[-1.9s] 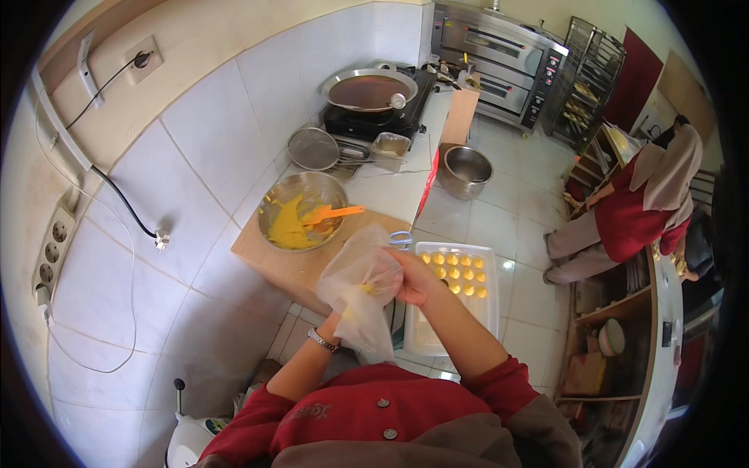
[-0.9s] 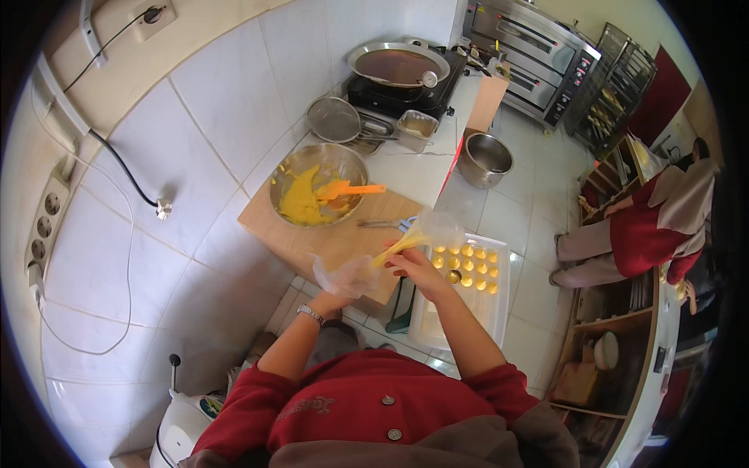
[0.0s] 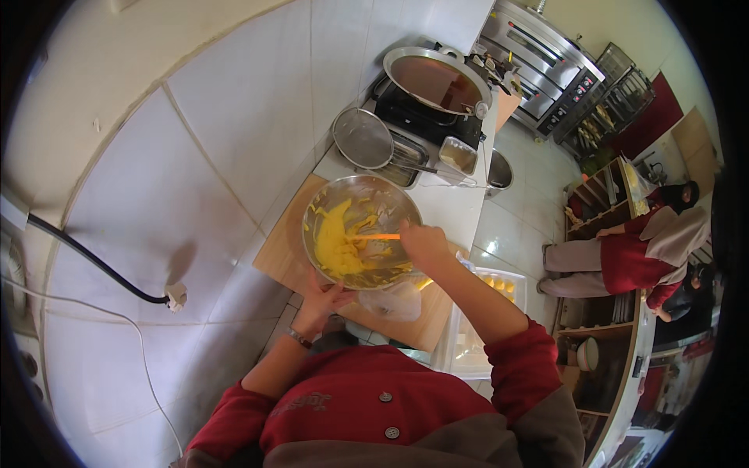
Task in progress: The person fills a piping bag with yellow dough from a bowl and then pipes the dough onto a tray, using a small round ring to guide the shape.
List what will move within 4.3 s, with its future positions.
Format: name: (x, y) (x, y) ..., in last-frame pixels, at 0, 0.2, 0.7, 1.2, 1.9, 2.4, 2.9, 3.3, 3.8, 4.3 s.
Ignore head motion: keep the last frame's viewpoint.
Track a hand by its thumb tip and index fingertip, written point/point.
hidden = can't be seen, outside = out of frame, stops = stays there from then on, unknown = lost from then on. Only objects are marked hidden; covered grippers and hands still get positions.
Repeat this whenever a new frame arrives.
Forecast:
steel mixing bowl with yellow dough: (362, 232) (357, 227) (352, 228) (352, 237) (346, 225) (361, 254) (363, 246) (365, 247) (351, 234) (327, 229)
orange spatula: (372, 236) (395, 221) (378, 192) (333, 205) (376, 212) (337, 248) (389, 233) (351, 232) (370, 262) (404, 266)
left hand: (343, 282)/(316, 261) (340, 279)/(312, 261) (324, 266)/(309, 242) (317, 265)/(311, 235) (320, 276)/(306, 245) (318, 281)/(312, 252) (328, 290)/(310, 268) (330, 289)/(314, 265) (332, 273)/(337, 266) (305, 275)/(304, 258)
right hand: (412, 240)/(410, 232) (422, 248)/(422, 242) (411, 221)/(408, 205) (390, 210)/(371, 194) (408, 239)/(402, 226) (370, 237)/(354, 237) (420, 247)/(415, 235) (378, 227)/(370, 226) (399, 267)/(385, 258) (456, 275)/(433, 263)

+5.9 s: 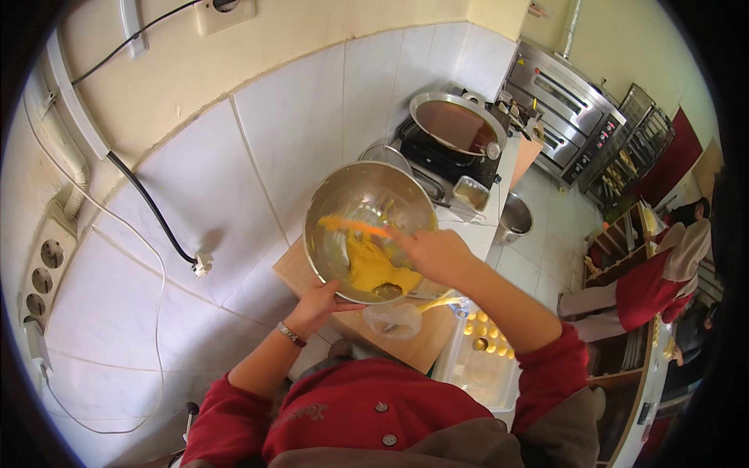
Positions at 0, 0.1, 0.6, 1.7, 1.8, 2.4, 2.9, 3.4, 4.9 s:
steel mixing bowl with yellow dough: (370, 232) (359, 221) (385, 233) (370, 224) (367, 224) (349, 220) (339, 210) (337, 201) (389, 217)
orange spatula: (357, 227) (407, 211) (375, 205) (409, 215) (399, 232) (403, 184) (386, 191) stops
left hand: (342, 281)/(351, 269) (345, 273)/(351, 258) (352, 286)/(363, 272) (345, 282)/(313, 243) (346, 281)/(313, 243) (329, 275)/(319, 253) (318, 267)/(304, 245) (319, 271)/(306, 246) (364, 275)/(375, 259)
right hand: (421, 253)/(396, 227) (431, 251)/(428, 226) (427, 226)/(405, 204) (420, 201)/(418, 198) (427, 212)/(421, 211) (460, 185)/(432, 176) (446, 202)/(422, 192) (443, 207)/(422, 192) (433, 230)/(425, 206)

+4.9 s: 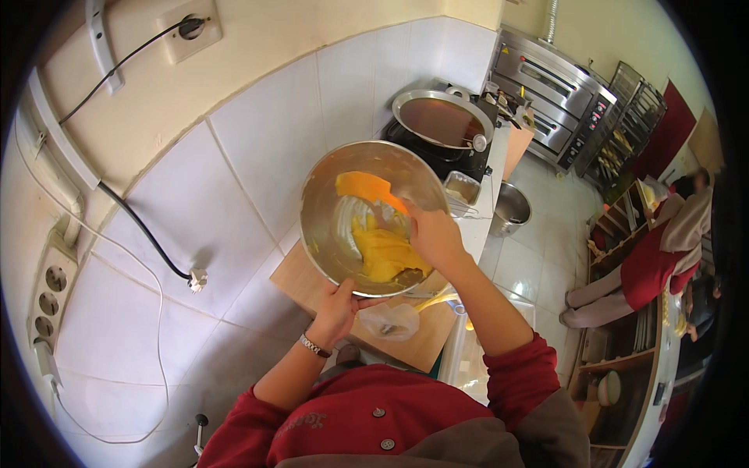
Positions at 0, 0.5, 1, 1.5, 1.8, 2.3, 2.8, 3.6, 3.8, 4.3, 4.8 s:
steel mixing bowl with yellow dough: (374, 219) (389, 239) (377, 225) (379, 227) (374, 226) (375, 223) (369, 220) (369, 223) (367, 223) (358, 218) (352, 213)
orange spatula: (374, 191) (364, 202) (390, 183) (371, 189) (363, 196) (353, 225) (363, 168) (374, 180) (389, 210) (379, 173) (379, 205)
left hand: (354, 278)/(365, 262) (341, 291)/(353, 275) (342, 285)/(351, 266) (338, 289)/(342, 267) (334, 289)/(324, 255) (341, 286)/(317, 247) (327, 285)/(308, 246) (332, 289)/(310, 247) (335, 288)/(306, 248) (328, 285)/(311, 250) (325, 284)/(296, 249)
right hand: (420, 228)/(411, 205) (428, 194)/(399, 193) (447, 196)/(428, 182) (424, 176)/(400, 172) (409, 190)/(396, 190) (397, 215)/(393, 214) (415, 166)/(416, 172) (414, 174)/(412, 173) (433, 199)/(434, 201) (438, 175)/(408, 164) (438, 200)/(415, 192)

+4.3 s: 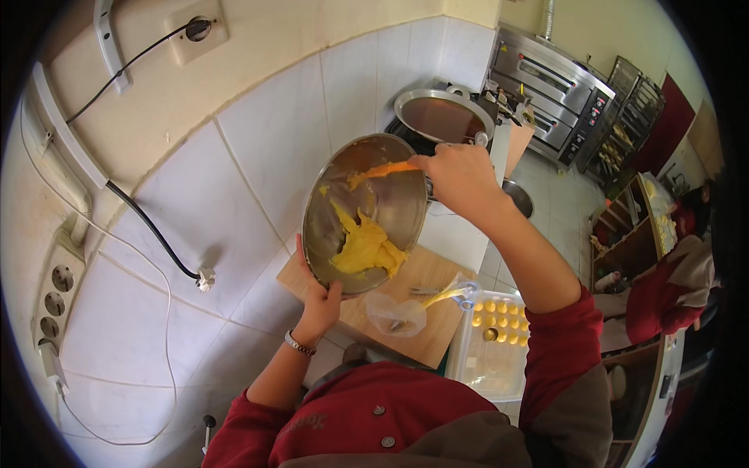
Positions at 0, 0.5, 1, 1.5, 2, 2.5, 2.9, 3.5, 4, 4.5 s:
steel mixing bowl with yellow dough: (364, 215) (358, 211) (364, 216) (364, 216) (368, 218) (367, 218) (368, 220) (366, 220) (331, 215) (338, 216)
orange spatula: (384, 171) (384, 202) (394, 198) (382, 164) (353, 183) (379, 210) (374, 207) (374, 220) (396, 219) (427, 246)
left hand: (335, 283)/(318, 248) (332, 282)/(303, 247) (333, 283)/(302, 246) (330, 282)/(303, 243) (332, 283)/(301, 239) (336, 285)/(302, 237) (338, 287)/(305, 241) (335, 284)/(308, 241) (315, 266)/(306, 242) (316, 257)/(321, 243)
right hand: (442, 172)/(412, 162) (442, 196)/(420, 189) (442, 193)/(420, 190) (439, 161)/(416, 155) (399, 176)/(392, 175) (419, 200)/(418, 201) (420, 200)/(413, 199) (414, 203)/(403, 200) (442, 246)/(431, 229) (481, 269)/(466, 255)

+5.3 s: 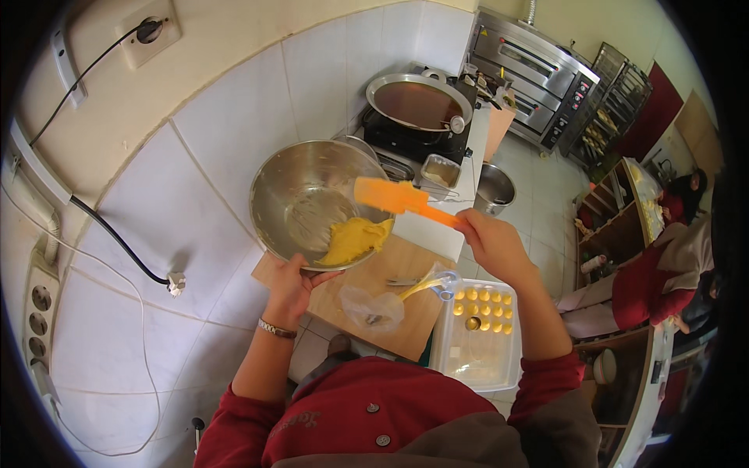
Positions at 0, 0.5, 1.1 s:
steel mixing bowl with yellow dough: (323, 205) (340, 205) (334, 206)
orange spatula: (405, 201) (432, 197) (443, 242)
left hand: (306, 256)/(312, 239) (319, 251)/(329, 236) (322, 250)/(333, 241)
right hand: (463, 223)/(466, 223) (474, 225)/(472, 220) (473, 273)/(468, 278)

